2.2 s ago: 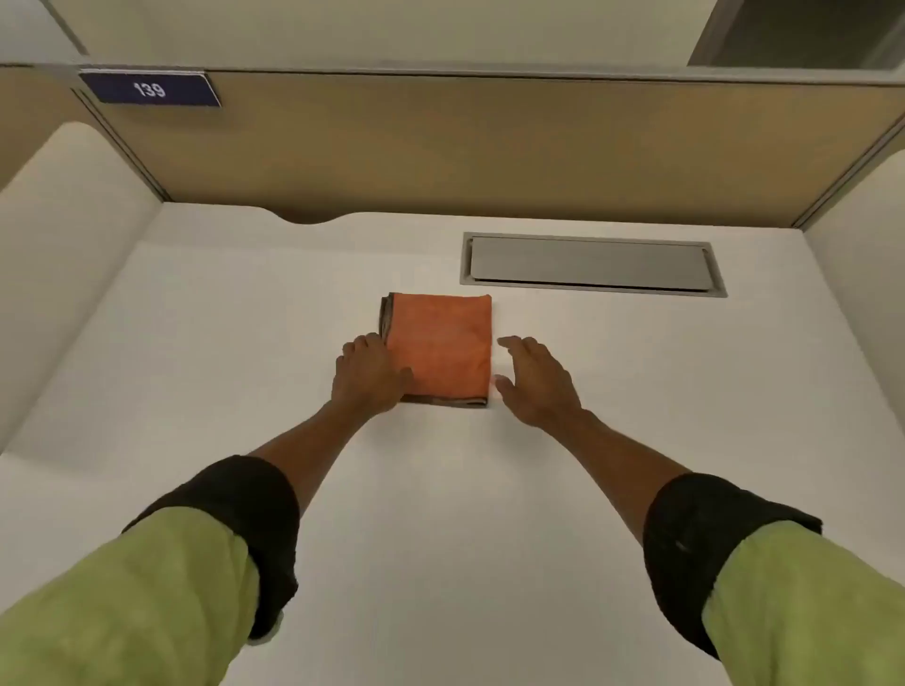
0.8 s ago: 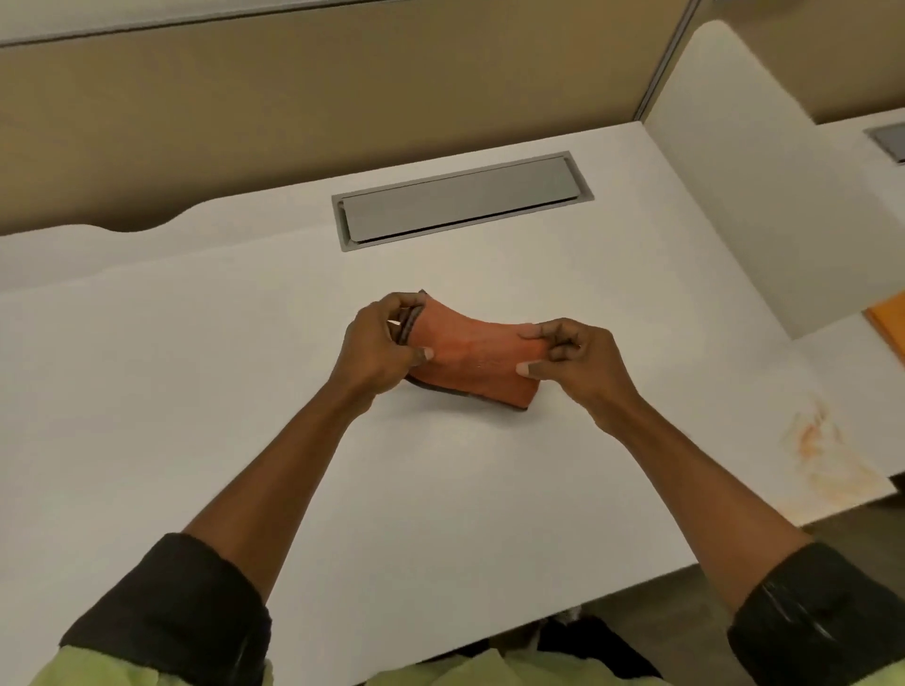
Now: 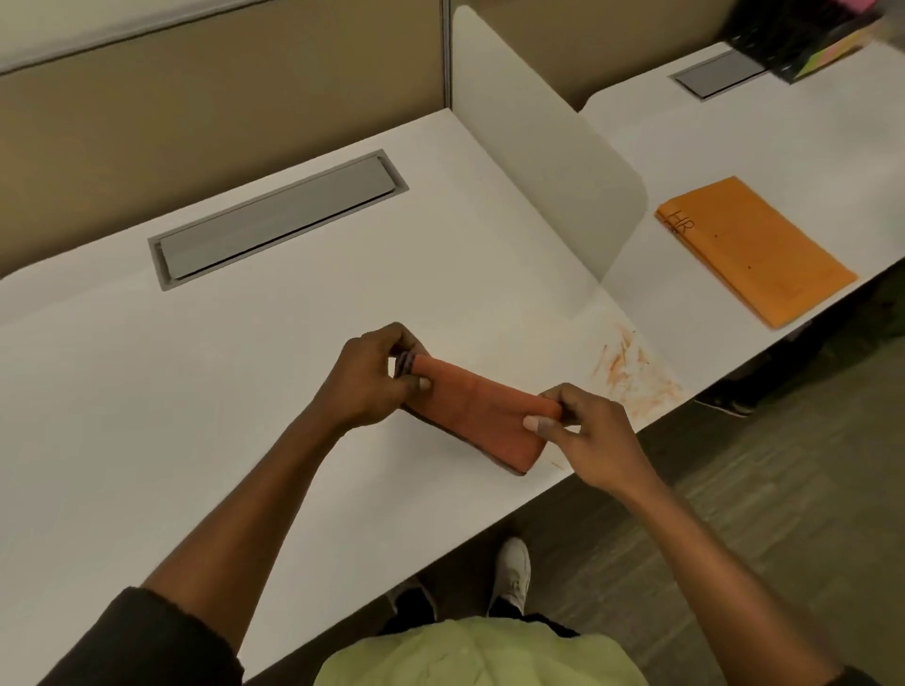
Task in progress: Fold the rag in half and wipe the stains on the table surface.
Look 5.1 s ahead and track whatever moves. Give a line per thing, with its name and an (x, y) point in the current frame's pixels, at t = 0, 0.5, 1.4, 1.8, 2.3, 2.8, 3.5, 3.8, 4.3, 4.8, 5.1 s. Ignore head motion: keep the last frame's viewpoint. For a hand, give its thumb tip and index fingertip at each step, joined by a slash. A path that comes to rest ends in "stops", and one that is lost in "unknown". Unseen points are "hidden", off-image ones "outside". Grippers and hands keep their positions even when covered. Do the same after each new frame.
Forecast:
orange rag with dark trim: (478, 410) (525, 427) (544, 424) (555, 375) (562, 375) (580, 365) (574, 415) (596, 371) (581, 372) (594, 360) (586, 367)
left hand: (419, 385)/(419, 363) (501, 382)/(475, 335) (480, 474)/(442, 427) (484, 471)/(444, 425) (477, 468)/(445, 424) (475, 468)/(444, 425) (509, 444)/(480, 401) stops
right hand: (526, 416)/(534, 412) (560, 462)/(583, 442) (524, 448)/(516, 395) (540, 390)/(537, 339) (550, 390)/(547, 340) (567, 379)/(565, 328) (556, 432)/(560, 373) (574, 376)/(590, 328) (558, 371)/(578, 327) (569, 355)/(596, 318) (561, 365)/(590, 325)

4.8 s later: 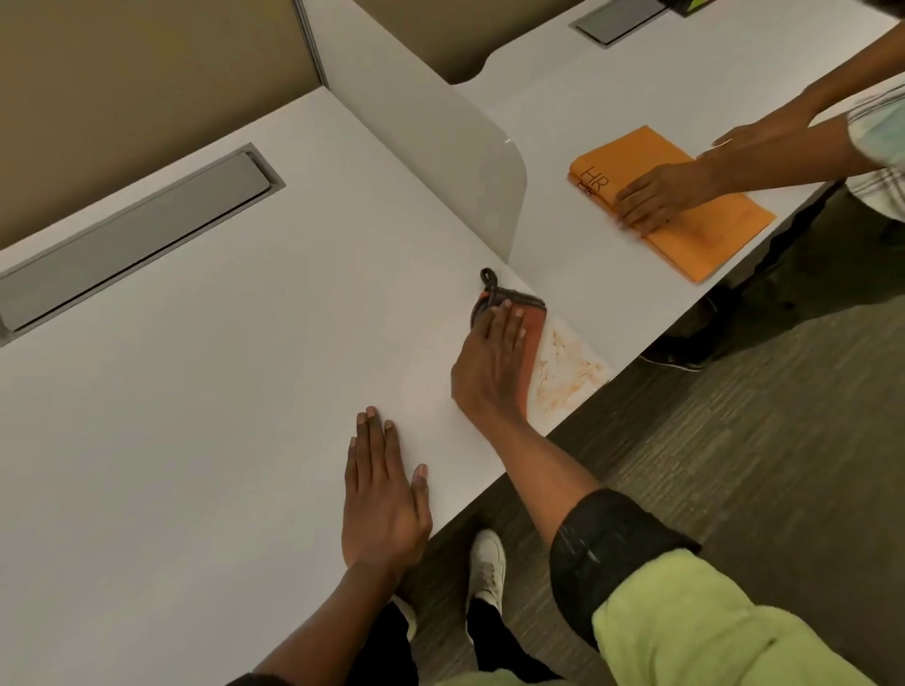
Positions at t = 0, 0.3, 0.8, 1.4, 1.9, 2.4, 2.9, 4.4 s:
orange rag with dark trim: (505, 352) (496, 363) (521, 333) (521, 347) (541, 332) (540, 337) (526, 380) (513, 429)
right hand: (476, 352)/(501, 306) (467, 364)/(492, 316) (492, 335)/(517, 289) (496, 348)/(518, 298) (510, 330)/(544, 288) (512, 341)/(539, 296) (499, 388)/(519, 335) (493, 435)/(513, 377)

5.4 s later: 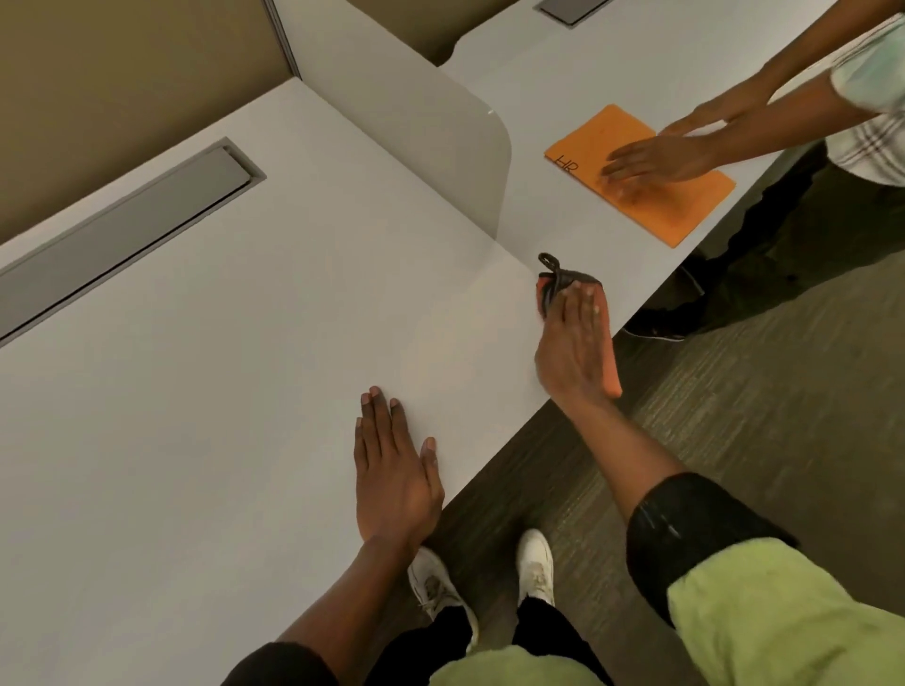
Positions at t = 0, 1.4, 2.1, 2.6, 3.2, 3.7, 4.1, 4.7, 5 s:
orange rag with dark trim: (580, 332) (522, 429) (559, 386) (577, 386) (584, 368) (557, 403) (548, 325) (556, 362) (576, 379)
right hand: (554, 337)/(573, 288) (496, 454)/(490, 396) (540, 397)/(534, 344) (559, 399)/(560, 340) (583, 385)/(567, 325) (553, 427)/(525, 368) (530, 342)/(512, 289) (542, 393)/(517, 335) (565, 407)/(544, 346)

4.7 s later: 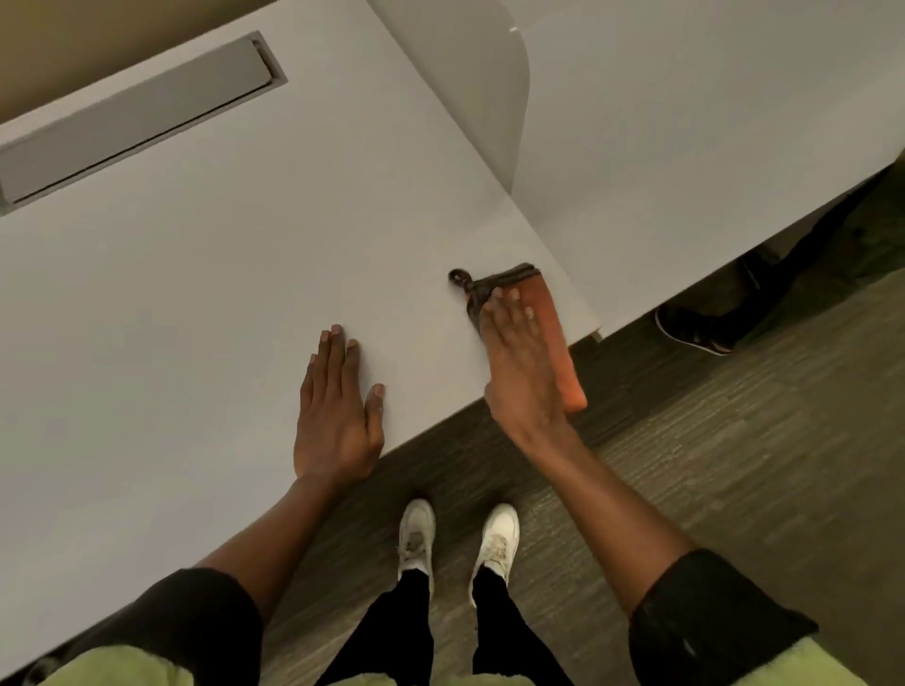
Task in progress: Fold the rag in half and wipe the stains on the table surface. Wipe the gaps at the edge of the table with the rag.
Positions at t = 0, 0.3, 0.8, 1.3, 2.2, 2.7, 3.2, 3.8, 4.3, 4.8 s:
orange rag with dark trim: (527, 339) (546, 363) (470, 419) (492, 417) (550, 372) (583, 351) (586, 349) (578, 353) (572, 435) (673, 423)
left hand: (374, 383)/(348, 338) (374, 382)/(348, 340) (372, 382)/(346, 338) (381, 381)/(358, 341) (458, 340)/(457, 298) (461, 342)/(457, 300) (461, 342)/(460, 298) (462, 343)/(462, 300) (469, 339)/(460, 298) (549, 285)/(483, 272)
right hand: (505, 369)/(492, 300) (526, 390)/(519, 318) (446, 441)/(445, 372) (456, 449)/(495, 393) (533, 387)/(581, 362) (562, 369)/(614, 338) (573, 363)/(624, 334) (558, 365)/(606, 341) (578, 441)/(598, 396) (690, 405)/(672, 385)

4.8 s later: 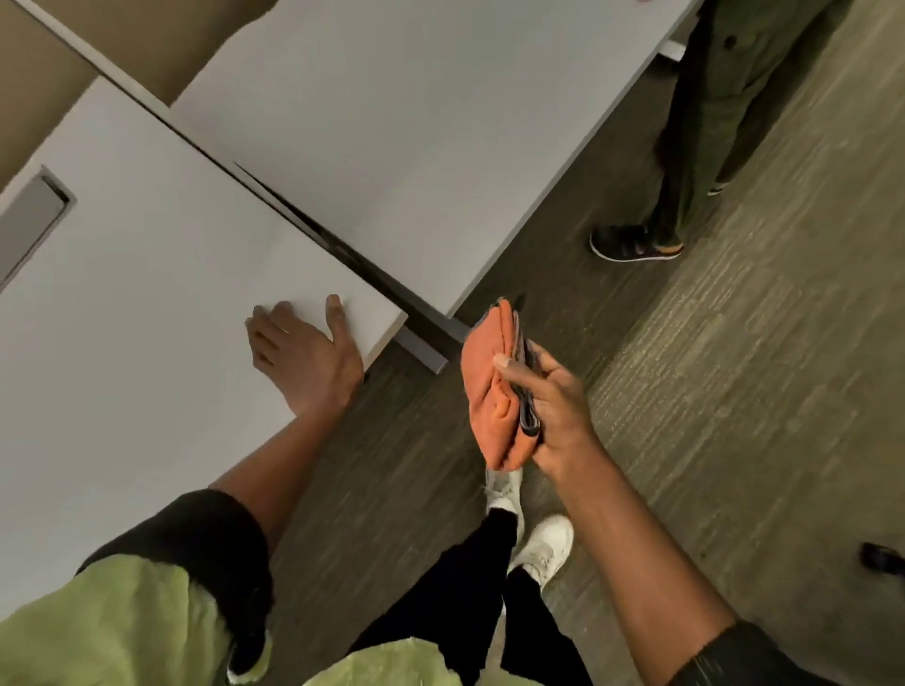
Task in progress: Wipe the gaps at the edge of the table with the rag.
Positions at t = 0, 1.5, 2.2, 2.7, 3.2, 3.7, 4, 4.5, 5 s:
orange rag with dark trim: (498, 385) (381, 274) (425, 311) (362, 258) (348, 251) (417, 292) (368, 247) (387, 272) (442, 313)
right hand: (490, 364)/(499, 343) (383, 282)/(348, 251) (437, 324)/(395, 274) (368, 265)/(335, 236) (350, 247)/(317, 227) (413, 318)/(362, 271) (351, 262)/(316, 236) (378, 293)/(332, 255) (437, 348)/(383, 300)

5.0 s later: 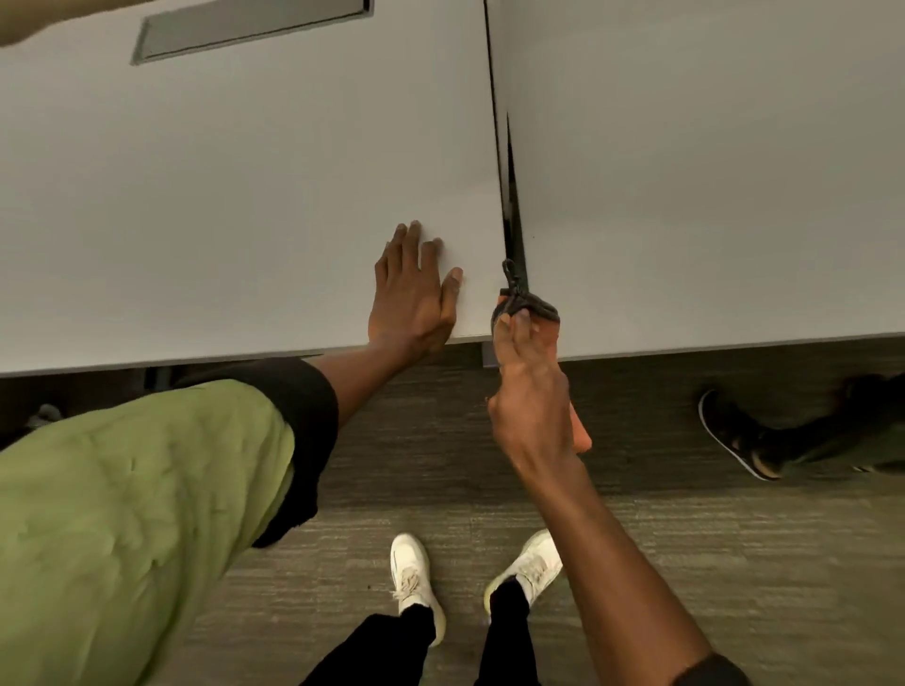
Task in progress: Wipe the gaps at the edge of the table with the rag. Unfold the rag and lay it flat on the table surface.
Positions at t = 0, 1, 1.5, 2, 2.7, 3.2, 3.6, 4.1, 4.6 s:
orange rag with dark trim: (537, 365) (339, 387) (228, 411) (164, 300) (100, 274) (29, 239) outside outside outside
left hand: (453, 267)/(434, 243) (275, 383)/(268, 316) (196, 405)/(229, 428) (198, 363)/(215, 332) (113, 302)/(146, 281) outside outside outside outside
right hand: (507, 385)/(506, 312) (310, 404)/(291, 344) (226, 399)/(225, 339) (153, 337)/(141, 267) (126, 308)/(108, 264) (87, 172)/(68, 131) (64, 175)/(33, 153) (25, 128)/(24, 119) outside

